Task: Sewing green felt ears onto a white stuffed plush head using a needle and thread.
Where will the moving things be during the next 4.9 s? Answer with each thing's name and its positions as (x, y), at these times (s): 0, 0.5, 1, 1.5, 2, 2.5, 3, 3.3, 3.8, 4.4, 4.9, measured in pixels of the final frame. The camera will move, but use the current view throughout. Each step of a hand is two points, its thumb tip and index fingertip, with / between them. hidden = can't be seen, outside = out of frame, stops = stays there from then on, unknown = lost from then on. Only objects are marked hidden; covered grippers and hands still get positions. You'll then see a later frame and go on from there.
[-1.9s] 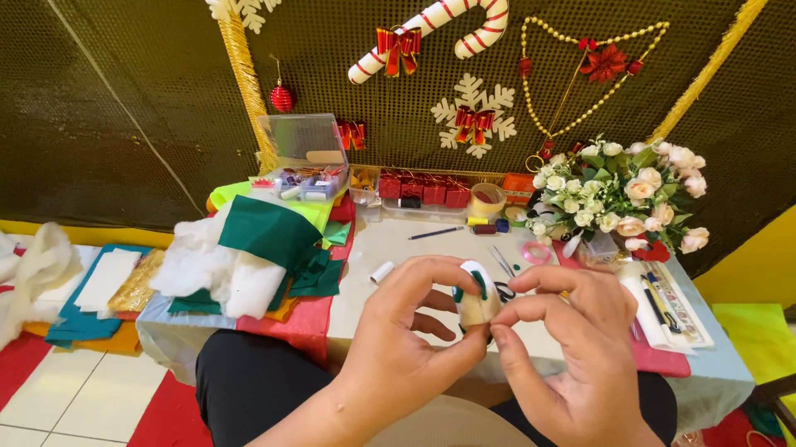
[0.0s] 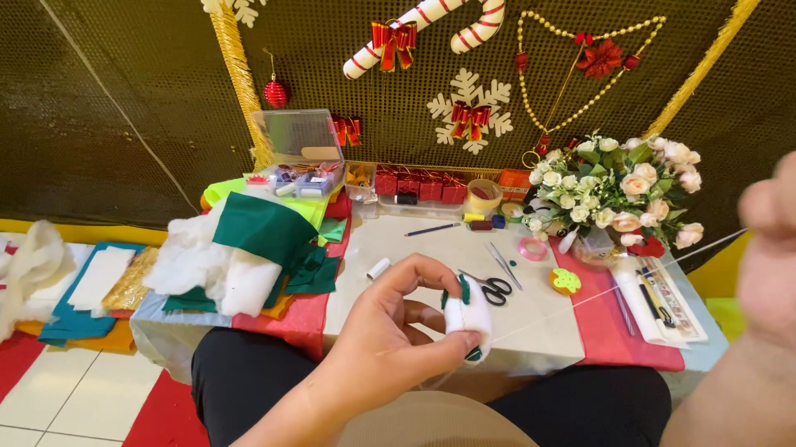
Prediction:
white plush head with green felt ears: (468, 317) (466, 318) (460, 305) (452, 290) (450, 288) (447, 288) (436, 291) (436, 290) (441, 294) (449, 300) (452, 299)
sewing needle with white thread: (734, 235) (646, 272) (562, 307) (481, 341) (504, 343) (481, 353) (461, 350) (482, 355) (476, 356) (484, 400) (487, 357)
left hand: (467, 345)/(456, 296) (465, 347)/(453, 298) (460, 332)/(440, 284) (455, 322)/(432, 273) (456, 320)/(431, 272) (453, 319)/(428, 270) (444, 322)/(413, 272) (443, 323)/(411, 273) (446, 335)/(406, 278) (450, 340)/(419, 284) (456, 335)/(429, 279)

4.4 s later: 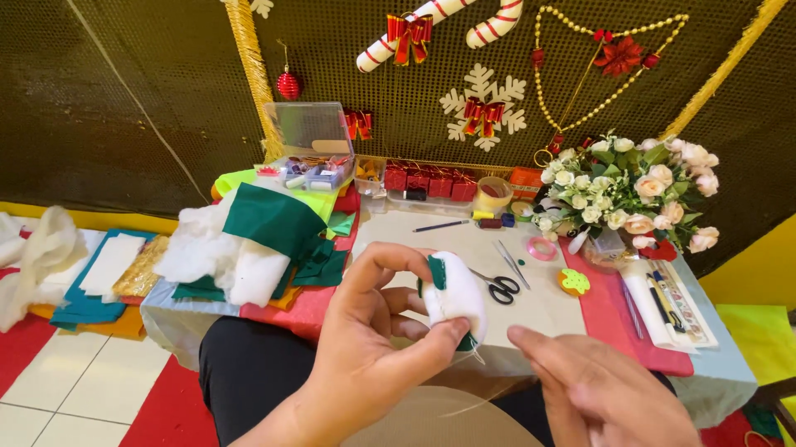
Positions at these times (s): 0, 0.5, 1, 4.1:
white plush head with green felt ears: (455, 297) (458, 296) (460, 267) (472, 354)
sewing needle with white thread: (488, 397) (492, 354) (491, 317) (592, 419)
left hand: (455, 336)/(425, 280) (462, 332)/(435, 275) (466, 295)/(443, 250) (465, 361)/(466, 298)
right hand: (551, 382)/(528, 346) (518, 358)/(514, 341) (509, 319)/(507, 307) (696, 373)/(688, 394)

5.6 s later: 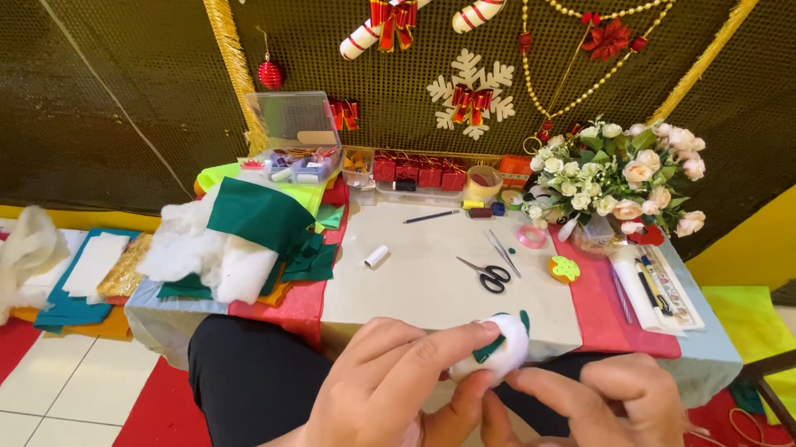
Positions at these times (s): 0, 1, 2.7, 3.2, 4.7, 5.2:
white plush head with green felt ears: (495, 349) (492, 405) (396, 386) (293, 342) (328, 317) (356, 319)
sewing needle with white thread: (500, 382) (522, 382) hidden (656, 379) (683, 361) hidden
left hand: (476, 367)/(485, 330) (466, 408)/(475, 388) (362, 377)/(363, 359) (239, 335)/(234, 313) (308, 337)/(291, 348) (334, 336)/(319, 320)
right hand: (498, 393)/(528, 374) (523, 393)/(531, 373) unknown

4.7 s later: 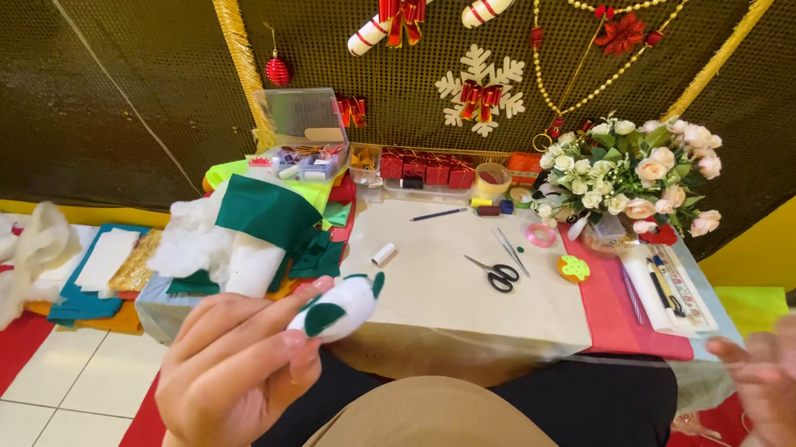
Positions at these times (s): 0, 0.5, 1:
white plush head with green felt ears: (338, 309) (366, 312) (373, 246)
left hand: (318, 328)/(301, 339) (345, 329)/(329, 312) (364, 289)/(339, 250)

